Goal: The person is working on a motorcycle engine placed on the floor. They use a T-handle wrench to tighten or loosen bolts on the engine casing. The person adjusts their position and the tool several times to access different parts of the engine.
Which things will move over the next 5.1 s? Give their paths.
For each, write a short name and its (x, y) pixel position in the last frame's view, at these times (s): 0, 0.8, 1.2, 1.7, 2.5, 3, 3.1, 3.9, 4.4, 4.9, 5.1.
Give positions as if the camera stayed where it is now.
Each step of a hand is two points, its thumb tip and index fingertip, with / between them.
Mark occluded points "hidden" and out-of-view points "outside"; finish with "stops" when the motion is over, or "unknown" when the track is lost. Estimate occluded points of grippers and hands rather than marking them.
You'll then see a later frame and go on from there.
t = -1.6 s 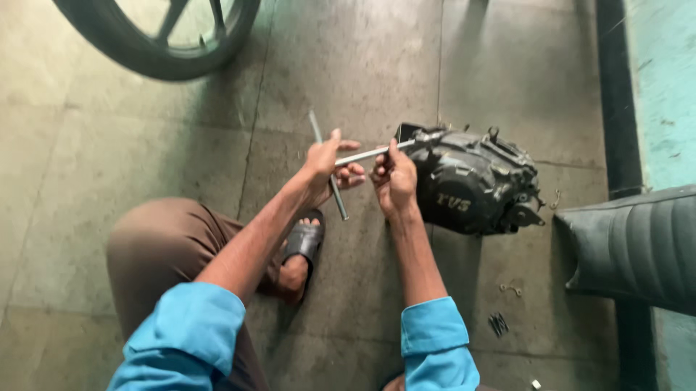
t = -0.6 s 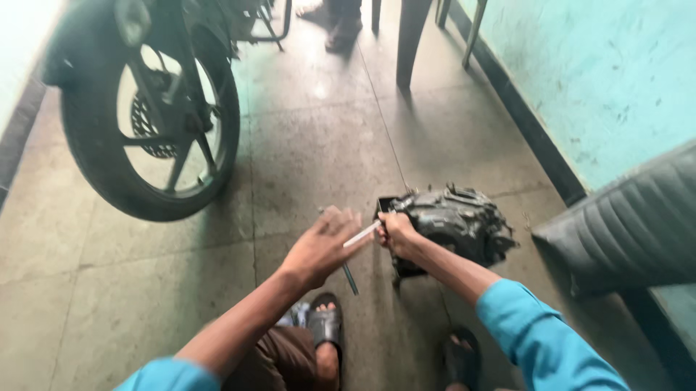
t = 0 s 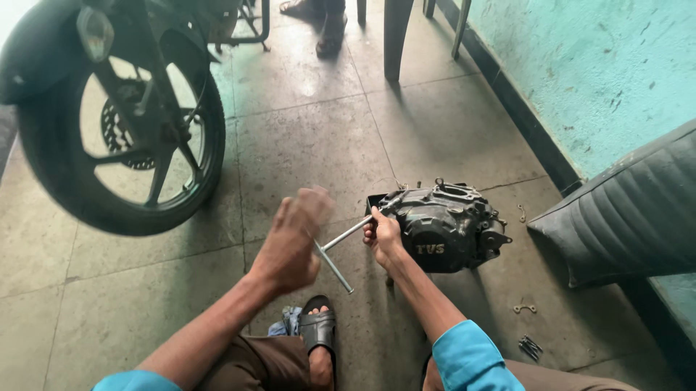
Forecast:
metal T-handle wrench: (340, 238) (352, 230) (346, 234) (349, 230) (352, 229) (345, 238) (348, 238) (345, 233) (342, 239) (350, 230) (340, 226)
left hand: (303, 250)/(323, 205) (335, 262)/(365, 243) (345, 241)/(330, 226) (328, 290)/(357, 257) (328, 257)/(352, 240) (297, 235)/(298, 199) (314, 246)/(348, 221) (327, 250)/(317, 235) (332, 263)/(334, 232) (335, 252)/(355, 226) (327, 219)/(328, 214)

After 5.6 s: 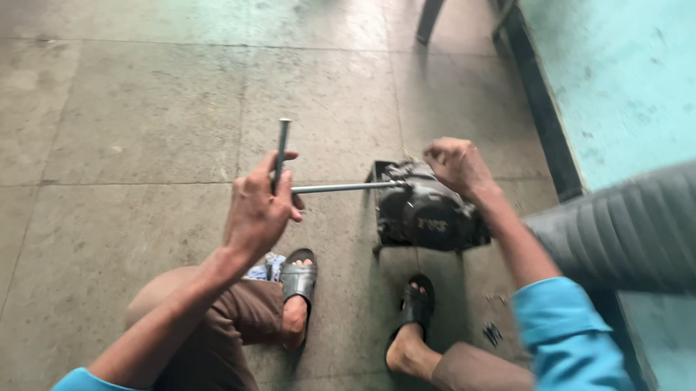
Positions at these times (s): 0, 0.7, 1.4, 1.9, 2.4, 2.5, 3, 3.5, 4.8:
metal T-handle wrench: (321, 189) (335, 187) (339, 187) (340, 189) (347, 198) (348, 198) stops
left hand: (291, 171)/(296, 153) (321, 159)/(321, 136) (326, 160)/(328, 137) (325, 163)/(331, 137) (332, 172)/(339, 143) (332, 173)/(341, 143) (331, 177)/(343, 144) (341, 176)/(350, 145) (345, 173)/(351, 141)
right hand: (424, 158)/(422, 153) (416, 173)/(414, 175) (408, 170)/(410, 168) (414, 171)/(415, 175) (412, 170)/(408, 173) (410, 169)/(402, 169) (408, 168)/(409, 172) (408, 172)/(398, 171) (404, 171)/(405, 171)

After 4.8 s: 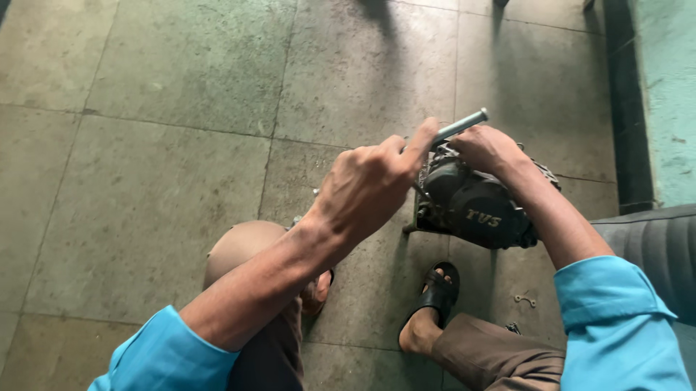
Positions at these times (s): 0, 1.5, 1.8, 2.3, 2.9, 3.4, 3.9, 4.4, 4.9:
left hand: (412, 150)/(427, 113) (404, 156)/(430, 121) (399, 157)/(423, 124) (397, 157)/(420, 124) (398, 157)/(420, 122) (398, 156)/(420, 122) (398, 156)/(419, 123) (402, 153)/(421, 120) (408, 153)/(423, 118)
right hand: (462, 150)/(463, 151) (464, 151)/(450, 146) (464, 151)/(463, 155) (459, 152)/(458, 155) (464, 153)/(462, 154) (464, 156)/(449, 145) (469, 153)/(466, 156) (466, 150)/(461, 155) (469, 153)/(450, 146)

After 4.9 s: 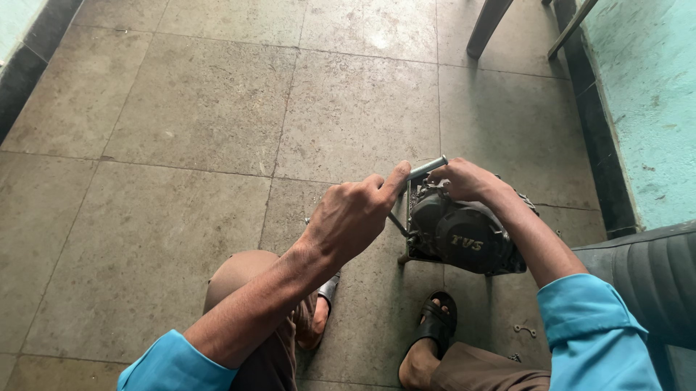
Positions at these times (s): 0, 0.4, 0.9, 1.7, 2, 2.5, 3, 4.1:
right hand: (449, 188)/(432, 182) (446, 181)/(450, 187) (449, 183)/(441, 186) (452, 181)/(453, 186) (450, 182)/(438, 183) stops

